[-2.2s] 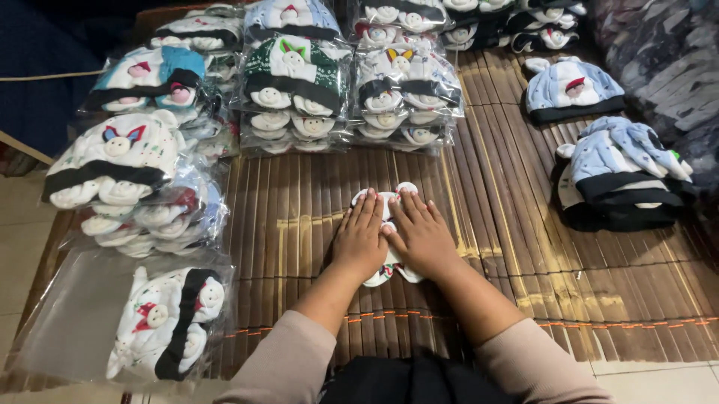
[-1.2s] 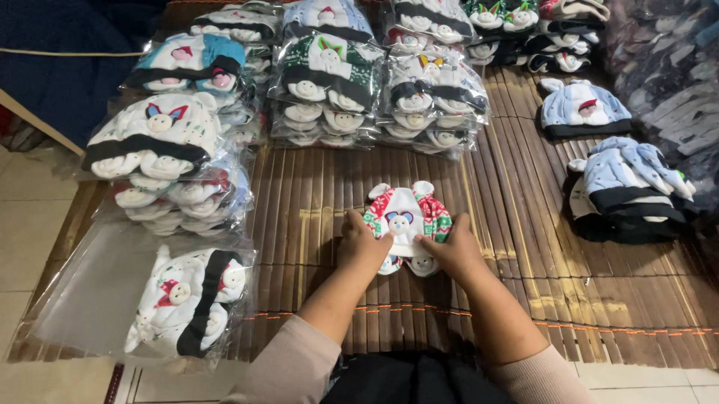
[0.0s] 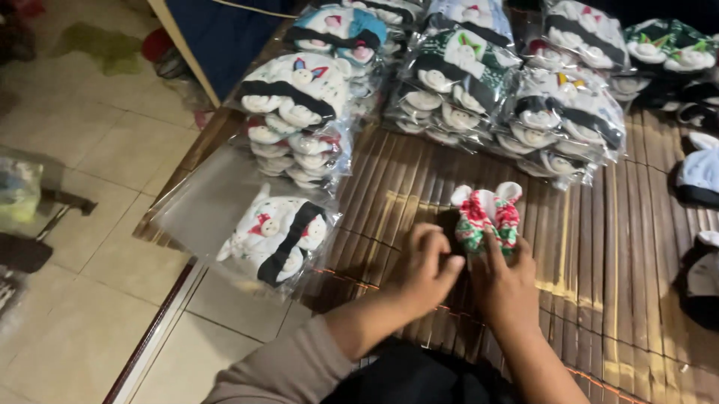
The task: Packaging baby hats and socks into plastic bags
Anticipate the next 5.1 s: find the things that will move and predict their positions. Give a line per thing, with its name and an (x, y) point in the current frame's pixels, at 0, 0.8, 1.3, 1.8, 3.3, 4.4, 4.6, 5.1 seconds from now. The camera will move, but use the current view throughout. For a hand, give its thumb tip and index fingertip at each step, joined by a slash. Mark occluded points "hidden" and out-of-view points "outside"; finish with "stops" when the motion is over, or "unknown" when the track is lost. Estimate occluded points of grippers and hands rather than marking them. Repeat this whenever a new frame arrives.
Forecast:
red, green and white baby hat and socks set: (489, 228) (485, 230) (487, 231) (489, 229) (563, 250) (588, 264) stops
clear plastic bag: (213, 202) (213, 189) (219, 173) (196, 137) (459, 228) (457, 215) stops
left hand: (456, 261)/(444, 251) (199, 204)/(194, 190) (179, 159)/(146, 141) (157, 136)/(91, 106) (467, 274)/(465, 238) (444, 265)/(458, 252) (445, 262)/(463, 243) (446, 265)/(467, 237)
right hand: (478, 263)/(488, 232) (477, 263)/(487, 233) (476, 262)/(486, 233) (481, 268)/(489, 234) (548, 280)/(565, 251) (573, 291)/(593, 260) (573, 294)/(593, 264) (576, 304)/(592, 273)

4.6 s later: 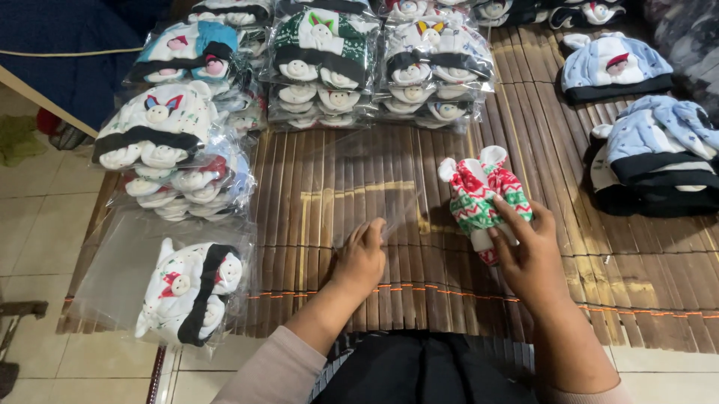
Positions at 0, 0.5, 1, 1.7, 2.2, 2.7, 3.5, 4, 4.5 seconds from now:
red, green and white baby hat and socks set: (489, 204) (483, 210) (481, 216) (503, 212) (503, 213) (459, 272) (434, 262) (440, 261) (439, 229)
clear plastic bag: (373, 193) (374, 191) (377, 193) (380, 194) (378, 191) (380, 190) (390, 194) (386, 202) (396, 196)
left hand: (375, 243)/(384, 220) (378, 246)/(385, 213) (379, 242)/(392, 211) (373, 258)/(384, 242) (364, 242)/(370, 230) (375, 245)/(370, 210) (392, 241)/(398, 225) (396, 243)/(399, 220) (435, 264)/(445, 236)
right hand: (490, 234)/(495, 200) (491, 245)/(492, 211) (489, 253)/(489, 218) (512, 247)/(516, 212) (513, 249)/(518, 213) (498, 298)/(480, 267) (454, 294)/(472, 245) (461, 281)/(463, 244) (456, 260)/(489, 251)

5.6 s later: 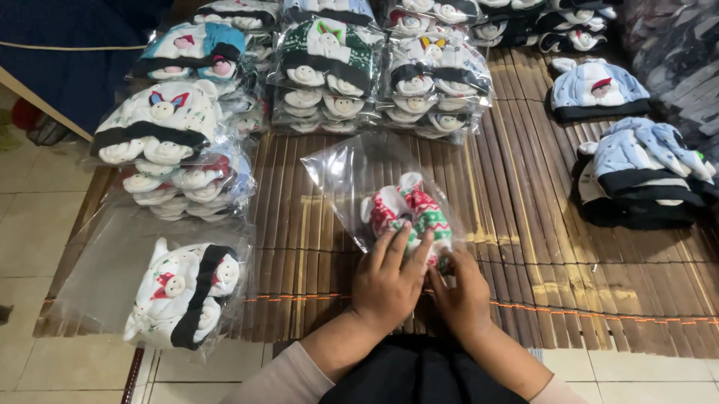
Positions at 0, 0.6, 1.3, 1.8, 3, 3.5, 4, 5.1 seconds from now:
red, green and white baby hat and socks set: (411, 224) (407, 222) (400, 212) (394, 207) (399, 214) (399, 213) (399, 206) (407, 205)
clear plastic bag: (380, 200) (406, 220) (405, 218) (403, 216) (401, 227) (402, 228) (401, 220) (408, 224)
left hand: (423, 266)/(430, 232) (438, 293)/(443, 257) (438, 297)/(455, 269) (433, 293)/(447, 262) (352, 250)/(349, 252) (361, 251)/(347, 235) (357, 240)/(341, 216) (360, 237)/(344, 197)
right hand: (433, 269)/(446, 249) (415, 269)/(420, 239) (408, 268)/(399, 233) (412, 277)/(401, 238) (457, 263)/(461, 264) (446, 242)/(452, 247) (443, 236)/(446, 240) (467, 231)/(467, 222)

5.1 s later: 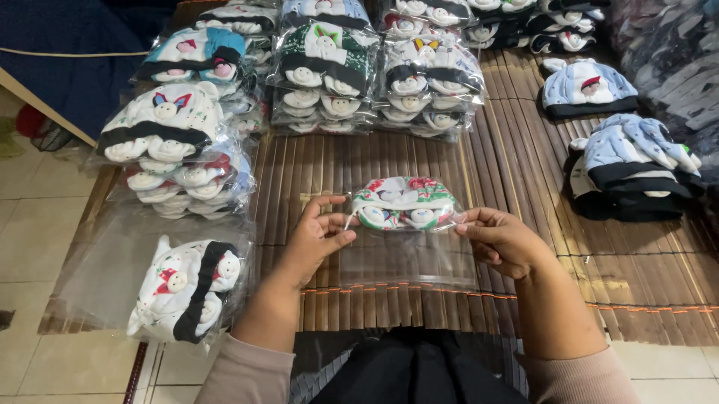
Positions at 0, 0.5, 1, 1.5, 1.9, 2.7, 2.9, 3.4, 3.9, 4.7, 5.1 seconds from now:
clear plastic bag: (404, 222) (404, 208) (410, 201) (414, 212) (408, 215) stops
left hand: (357, 235)/(342, 196) (348, 236)/(343, 200) (346, 225)/(341, 204) (350, 263)/(368, 245) (358, 264)/(359, 226) (407, 199)/(401, 169) (406, 202)/(401, 171) (404, 203)/(398, 174) (403, 203)/(396, 174) (405, 205)/(397, 176) (403, 204)/(387, 173)
right hand: (463, 229)/(462, 221) (463, 231)/(462, 221) (462, 228)/(467, 220) (464, 260)/(465, 252) (468, 228)/(476, 222) (413, 200)/(415, 173) (413, 200)/(414, 173) (410, 200)/(410, 175) (410, 201)/(407, 177) (411, 205)/(419, 178) (410, 201)/(427, 175)

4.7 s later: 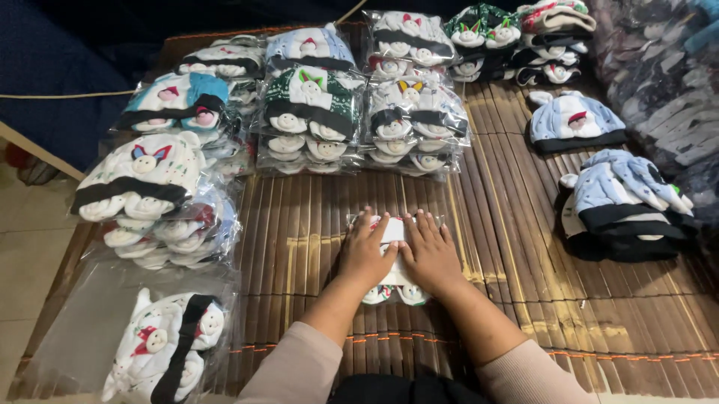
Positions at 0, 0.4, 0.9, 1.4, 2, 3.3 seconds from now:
red, green and white baby hat and socks set: (395, 259) (395, 259) (395, 259) (392, 259) (387, 258) (399, 294)
clear plastic bag: (395, 259) (395, 259) (395, 259) (392, 259) (389, 258) (399, 294)
left hand: (395, 245)/(386, 215) (393, 245)/(376, 212) (384, 235)/(358, 203) (384, 260)/(373, 226) (370, 249)/(358, 222) (361, 289)/(361, 273)
right hand: (402, 245)/(409, 216) (400, 242)/(416, 213) (403, 244)/(427, 204) (389, 265)/(383, 235) (387, 262)/(384, 231) (396, 335)/(375, 305)

